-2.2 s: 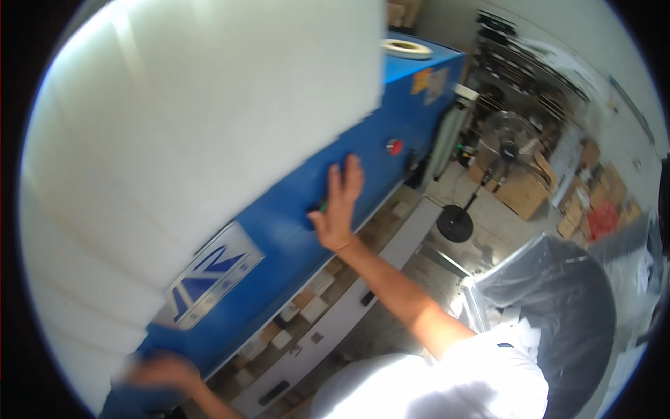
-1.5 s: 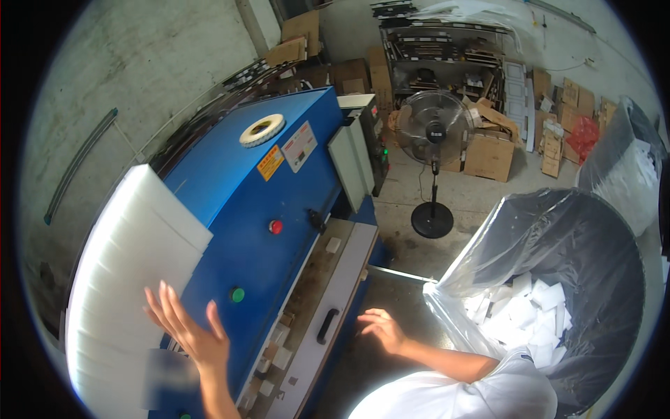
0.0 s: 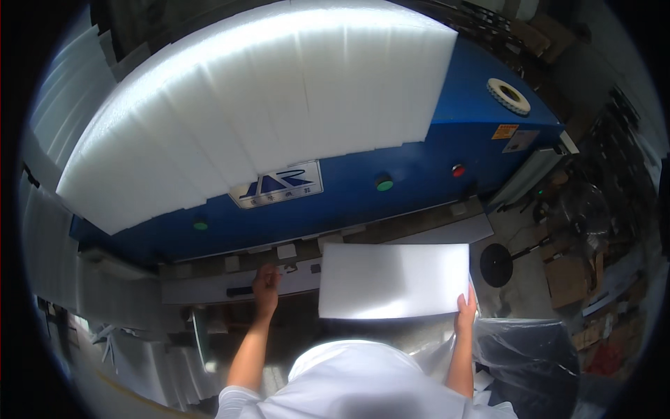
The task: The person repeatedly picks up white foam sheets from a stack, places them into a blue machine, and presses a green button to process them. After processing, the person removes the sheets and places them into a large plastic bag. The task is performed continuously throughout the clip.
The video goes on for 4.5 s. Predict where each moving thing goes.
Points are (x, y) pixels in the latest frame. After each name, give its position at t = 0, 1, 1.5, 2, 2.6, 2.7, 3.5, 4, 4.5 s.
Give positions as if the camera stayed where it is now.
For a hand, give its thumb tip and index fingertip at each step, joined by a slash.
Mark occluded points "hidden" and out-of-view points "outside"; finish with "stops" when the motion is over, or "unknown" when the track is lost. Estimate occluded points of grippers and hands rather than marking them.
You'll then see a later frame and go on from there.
white foam sheet: hidden hidden hidden (306, 231) (525, 380) (533, 405) hidden hidden hidden
white foam sheet: (395, 281) (439, 235) (423, 226) (423, 226) (423, 226) (423, 226) (410, 278) (322, 233) (324, 239)
left hand: (276, 272)/(271, 266) (262, 263)/(240, 257) (277, 237)/(260, 224) (248, 237)/(247, 233) (458, 353)/(478, 337) (470, 309)/(484, 288) (355, 317)/(346, 302) (254, 242)/(251, 235) (262, 233)/(259, 228)
right hand: (461, 295)/(466, 283) (458, 250)/(479, 246) (364, 230)/(380, 212) (360, 213)/(358, 208) (499, 348)/(500, 335) (499, 350)/(496, 334) (478, 303)/(479, 289) (364, 239)/(374, 220) (367, 221)/(367, 214)

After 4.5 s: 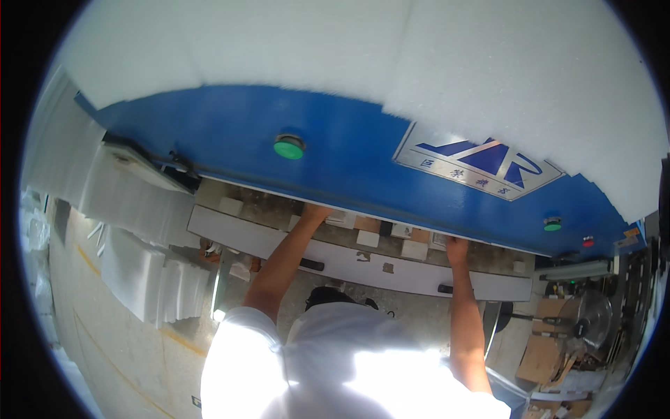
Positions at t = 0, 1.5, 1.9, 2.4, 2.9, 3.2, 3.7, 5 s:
white foam sheet: (387, 221) hidden hidden hidden hidden hidden hidden (375, 214)
white foam sheet: hidden (662, 205) (662, 205) (661, 191) (619, 282) (500, 344) (493, 320) (503, 267)
left hand: (335, 189)/(333, 182) (386, 173)/(352, 124) unknown
right hand: (448, 233)/(452, 225) (496, 285)/(523, 273) (480, 356)/(478, 342) (474, 388)/(473, 378) (484, 396)/(497, 382) (497, 405)/(498, 380) (513, 377)/(514, 370) (438, 220)/(454, 208)

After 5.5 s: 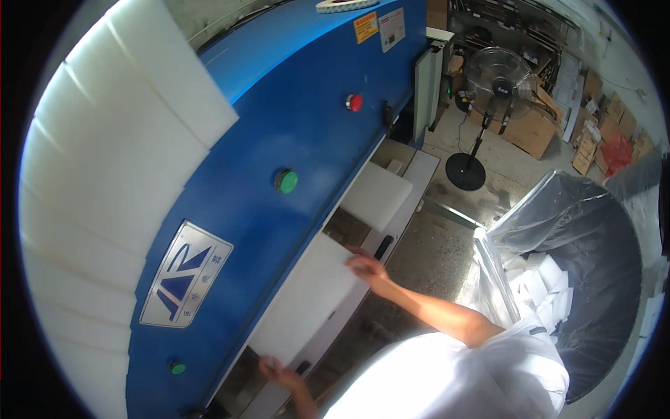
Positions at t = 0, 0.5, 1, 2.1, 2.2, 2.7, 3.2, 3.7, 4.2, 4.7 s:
white foam sheet: (304, 300) (616, 248) hidden hidden hidden hidden hidden hidden hidden hidden
white foam sheet: (376, 196) (376, 196) (373, 189) (286, 289) (286, 287) (292, 288) (293, 284) (289, 291) hidden hidden
left hand: (275, 358)/(267, 356) (446, 234)/(440, 204) (379, 224)/(372, 199) (267, 323)/(242, 317) (266, 322)/(245, 316) (268, 320)/(257, 318) (264, 324)/(251, 322) (262, 329)/(249, 326) (278, 359)/(260, 350) (171, 355)/(140, 368)
right hand: (357, 271)/(351, 263) (535, 247)/(525, 235) (519, 267)/(506, 261) (321, 241)/(315, 221) (321, 239)/(316, 222) (327, 236)/(323, 225) (327, 228)/(323, 219) (321, 241)/(313, 228) (347, 226)/(358, 203) (253, 210)/(259, 156)

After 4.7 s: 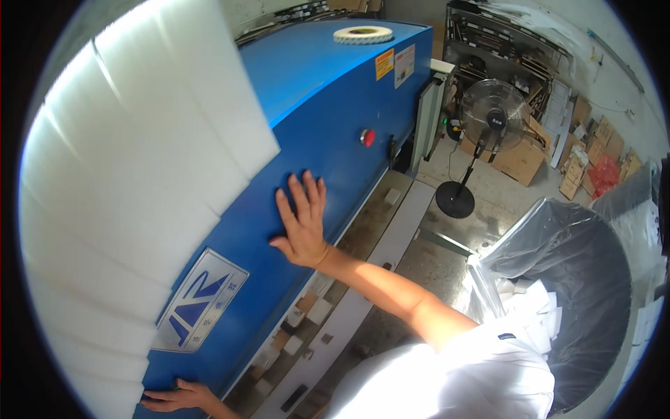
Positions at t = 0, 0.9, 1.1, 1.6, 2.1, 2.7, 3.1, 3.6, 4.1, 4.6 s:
white foam sheet: hidden (279, 67) (291, 63) (356, 41) (427, 319) (413, 357) (507, 182) (454, 209) (343, 300) outside
left hand: (178, 376)/(145, 388) outside (242, 38)/(189, 36) (302, 205)/(274, 186) (373, 366)/(352, 351) (357, 396)/(341, 386) outside outside outside outside
right hand: (273, 240)/(279, 189) (436, 289)/(434, 272) (456, 278)/(455, 265) (461, 287)/(459, 278) (498, 247)/(468, 248) (470, 313)/(459, 297) (556, 279)/(541, 265) (518, 289)/(504, 279) (461, 340)/(447, 325) outside/(336, 406)

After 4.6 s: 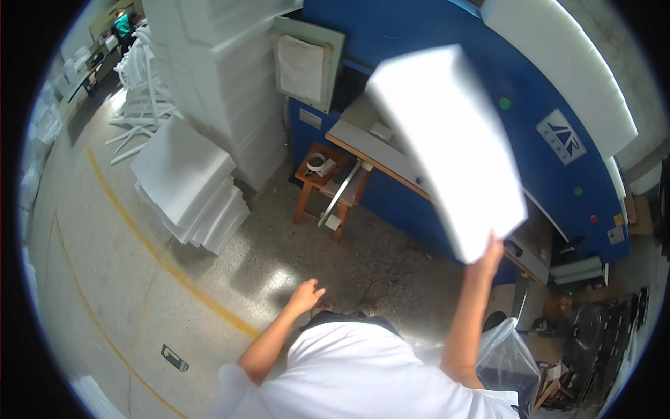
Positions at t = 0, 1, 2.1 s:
white foam sheet: (452, 149) (399, 237) (370, 185)
left hand: (324, 291)/(316, 282) (389, 276)/(384, 259) (300, 275)/(300, 274)
right hand: (490, 230)/(486, 221) (418, 293)/(440, 265) (400, 205)/(415, 192)

